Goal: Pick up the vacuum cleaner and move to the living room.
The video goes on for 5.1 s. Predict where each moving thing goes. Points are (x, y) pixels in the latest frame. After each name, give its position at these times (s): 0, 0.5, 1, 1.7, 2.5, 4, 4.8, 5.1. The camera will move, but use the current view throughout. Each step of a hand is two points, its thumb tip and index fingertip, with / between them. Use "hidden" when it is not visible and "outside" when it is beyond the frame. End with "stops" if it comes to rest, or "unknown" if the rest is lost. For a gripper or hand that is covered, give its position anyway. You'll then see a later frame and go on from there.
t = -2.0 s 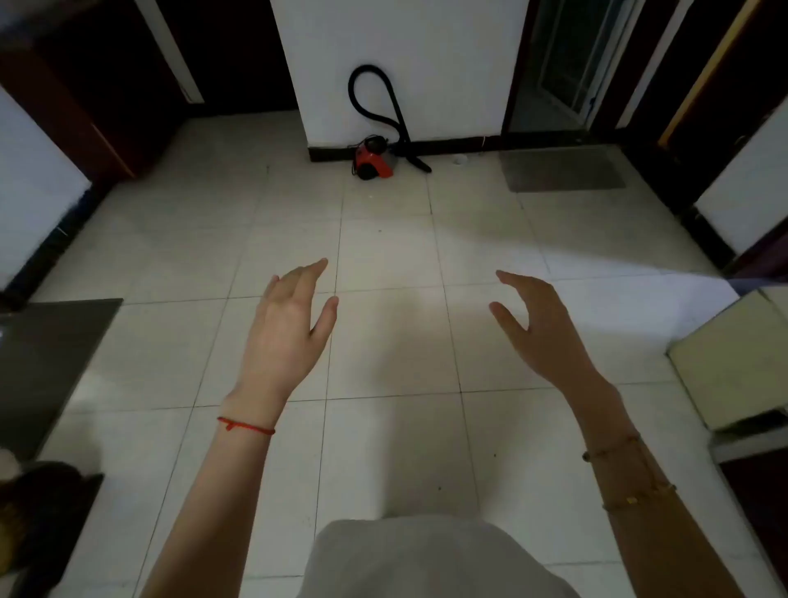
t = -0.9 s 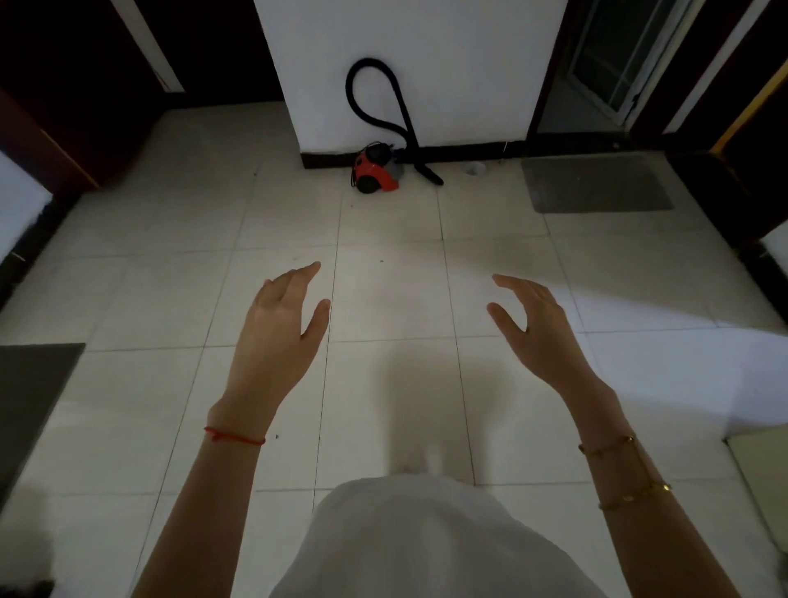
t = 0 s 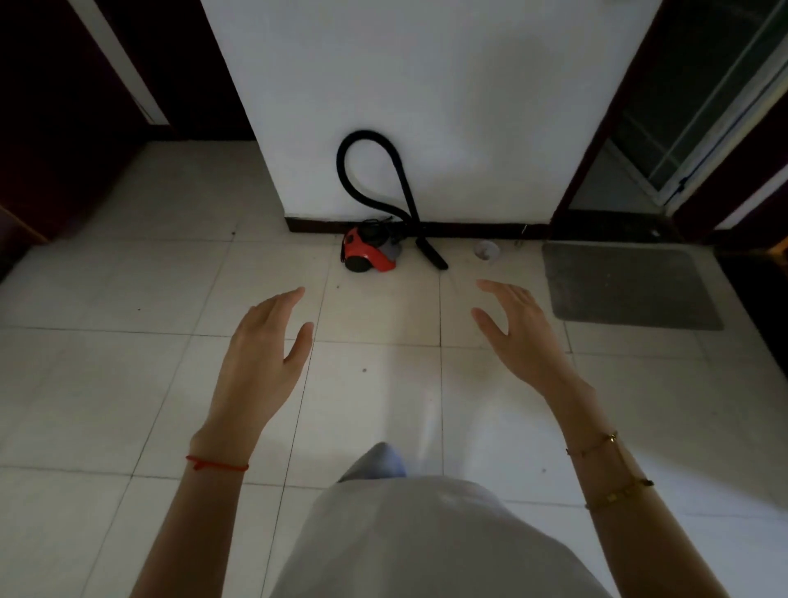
red and black vacuum cleaner: (371, 248) (371, 248) (371, 248) (371, 248) (371, 248) (371, 243) (373, 244) (374, 232)
black vacuum hose and wand: (409, 197) (409, 197) (409, 197) (409, 197) (409, 197) (398, 192) (399, 191) (406, 173)
left hand: (309, 326)/(300, 290) (323, 175)/(316, 157) (331, 108)/(329, 96) (352, 137)/(350, 130) (364, 220)/(359, 208) (369, 229)/(367, 221) (372, 228)/(373, 226) (373, 213)/(375, 210)
right hand: (474, 310)/(480, 280) (426, 172)/(430, 159) (417, 104)/(422, 98) (407, 129)/(415, 121) (391, 208)/(401, 191) (389, 208)/(401, 192) (396, 202)/(400, 196) (401, 184)/(406, 176)

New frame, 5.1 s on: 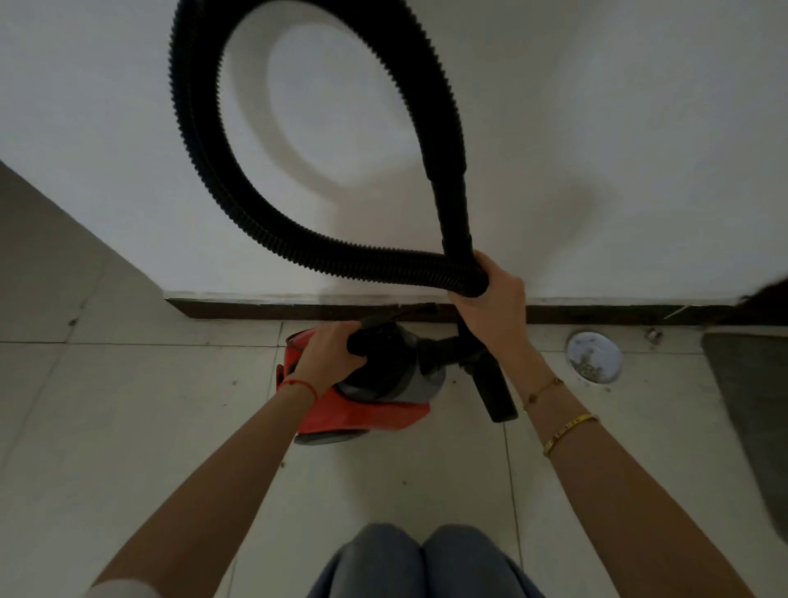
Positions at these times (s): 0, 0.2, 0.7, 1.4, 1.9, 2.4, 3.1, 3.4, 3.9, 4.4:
black vacuum hose and wand: (456, 234) (515, 179) hidden hidden hidden hidden hidden hidden hidden hidden
black power plug with cord: (426, 308) (457, 284) hidden hidden hidden hidden hidden hidden hidden hidden
left hand: (358, 354)/(364, 341) (358, 351)/(368, 325) unknown
right hand: (448, 284)/(462, 253) (503, 238)/(518, 195) unknown

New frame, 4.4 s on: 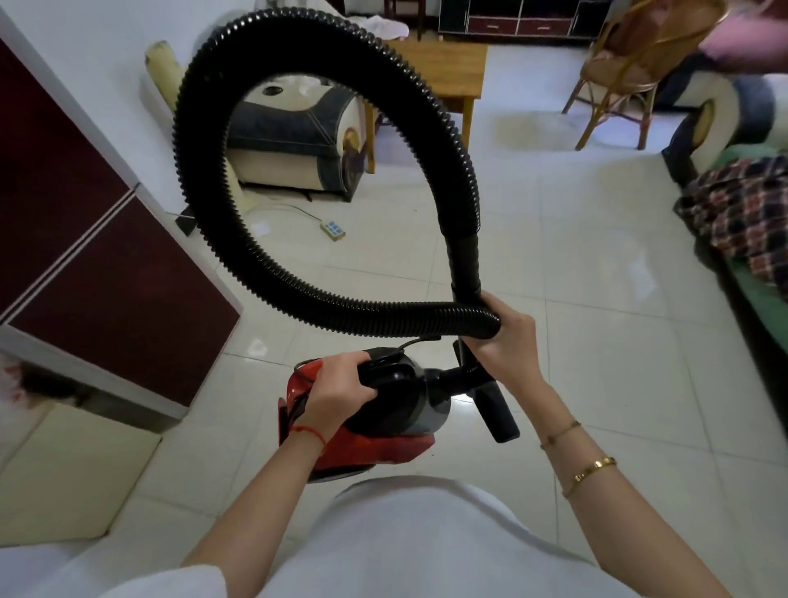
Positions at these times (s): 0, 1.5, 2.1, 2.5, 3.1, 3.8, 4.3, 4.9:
red and black vacuum cleaner: (366, 411) (405, 141) (397, 110) (380, 112) (372, 154) (364, 188) stops
black vacuum hose and wand: (465, 277) (452, 43) (418, 20) (396, 30) (378, 91) (369, 127) (362, 132) (362, 131)
black power plug with cord: (430, 338) (436, 84) (413, 56) (392, 65) (377, 117) (369, 155) stops
left hand: (369, 391)/(379, 374) (410, 104)/(409, 103) (398, 79)/(398, 73) (381, 84)/(380, 80) (371, 134)/(368, 131) (361, 172)/(360, 169) (364, 173)/(360, 171) (358, 164)/(357, 172)
right hand: (462, 324)/(461, 295) (451, 54)/(450, 43) (422, 27)/(419, 17) (401, 36)/(397, 30) (382, 97)/(379, 91) (373, 137)/(371, 131) (368, 142)/(366, 134) (366, 144)/(366, 133)

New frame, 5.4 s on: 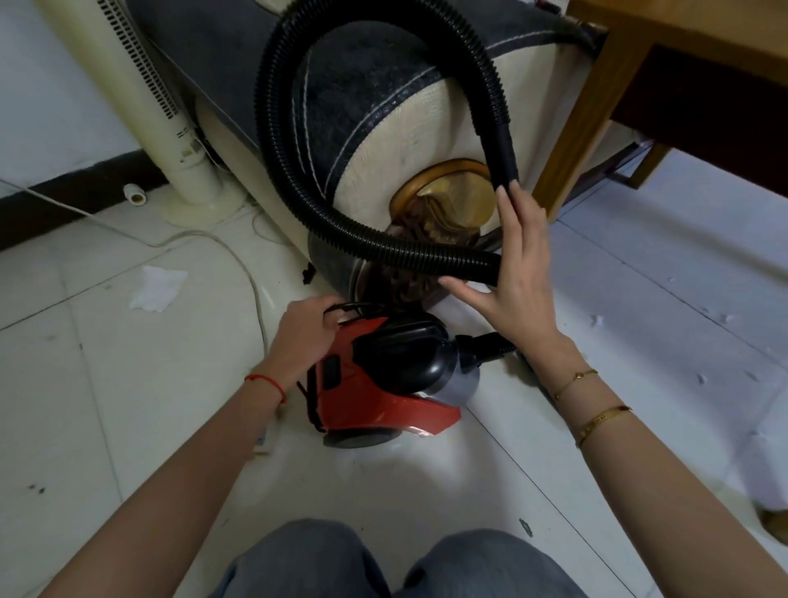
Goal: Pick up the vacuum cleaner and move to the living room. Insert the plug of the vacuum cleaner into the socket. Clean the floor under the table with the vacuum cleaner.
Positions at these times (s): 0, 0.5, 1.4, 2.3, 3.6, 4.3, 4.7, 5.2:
black vacuum hose and wand: (507, 191) (511, 215) stops
black power plug with cord: (392, 307) (338, 318) (286, 278) (240, 390) (251, 434) (215, 436) (194, 441) (194, 441)
left hand: (334, 310)/(345, 312) (307, 323)/(323, 352) (291, 345)/(311, 353) (248, 447)/(218, 434) (264, 444)/(230, 438) (235, 452)/(203, 447) (212, 454)/(181, 444) (263, 375)/(257, 342)
right hand: (440, 267)/(501, 194) (336, 312)/(343, 323) (317, 325)/(312, 299) (236, 377)/(240, 384) (231, 428)/(232, 427) (210, 404)/(209, 406) (198, 350)/(193, 331) (269, 306)/(265, 290)

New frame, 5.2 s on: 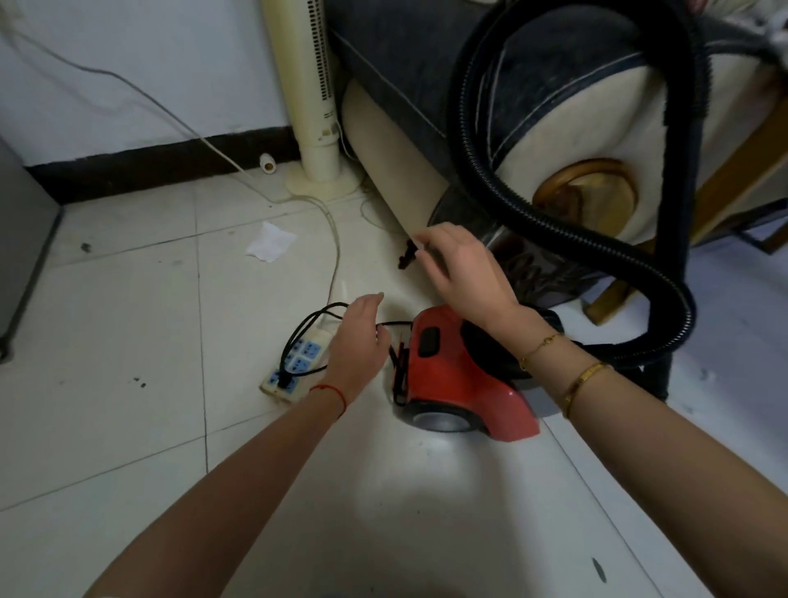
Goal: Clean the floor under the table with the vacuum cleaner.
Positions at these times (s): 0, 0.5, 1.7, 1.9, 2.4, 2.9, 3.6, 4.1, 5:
black vacuum hose and wand: (676, 216) (676, 216) (683, 227) (685, 217) (682, 212) (683, 235) (690, 298) (680, 321) (748, 324)
left hand: (379, 324)/(380, 293) (439, 361)/(439, 334) (639, 201)/(659, 189) (656, 179)/(712, 145) (723, 122)/(724, 115) (706, 158)/(698, 168) (704, 274)/(698, 257) (678, 307)/(687, 287) (739, 313)/(745, 300)
right hand: (421, 250)/(418, 237) (615, 220)/(625, 207) (678, 221)/(709, 202) (649, 230)/(679, 208) (657, 224)/(674, 217) (661, 243)/(679, 238) (689, 313)/(698, 302) (671, 333)/(686, 327) (729, 334)/(741, 328)

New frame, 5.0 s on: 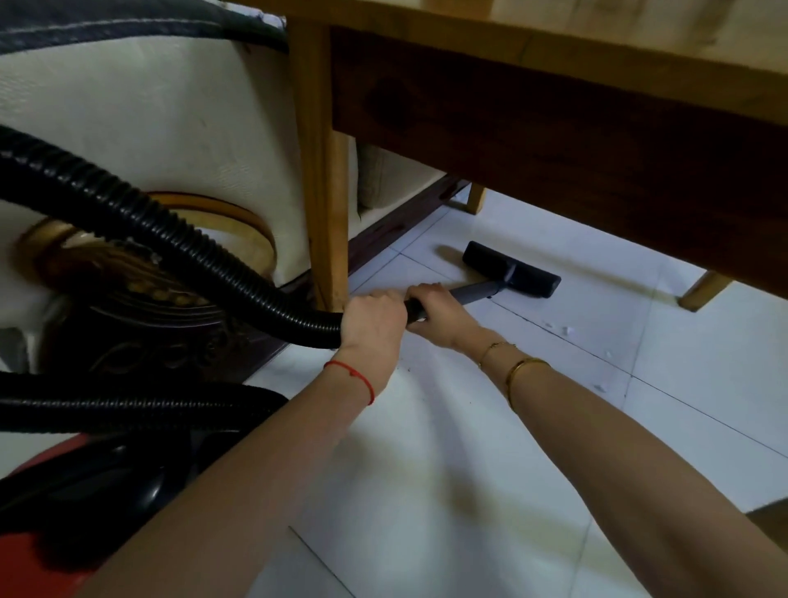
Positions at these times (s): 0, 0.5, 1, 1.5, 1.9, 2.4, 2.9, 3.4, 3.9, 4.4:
black vacuum hose and wand: (414, 309) (356, 339) (289, 360) (335, 331) (365, 294) (393, 278) (363, 303) (318, 330) (367, 316) (421, 287)
left hand: (376, 313)/(381, 296) (322, 345)/(327, 313) (267, 375)/(239, 344) (324, 340)/(298, 320) (356, 301)/(332, 288) (386, 285)/(363, 275) (353, 311)/(332, 298) (308, 339)/(278, 317) (359, 326)/(335, 301) (415, 292)/(392, 274)
right hand: (406, 324)/(413, 314) (338, 355)/(334, 333) (293, 371)/(299, 358) (335, 343)/(334, 331) (365, 306)/(369, 297) (386, 289)/(386, 277) (362, 312)/(363, 300) (320, 337)/(317, 321) (359, 329)/(369, 315) (416, 296)/(417, 284)

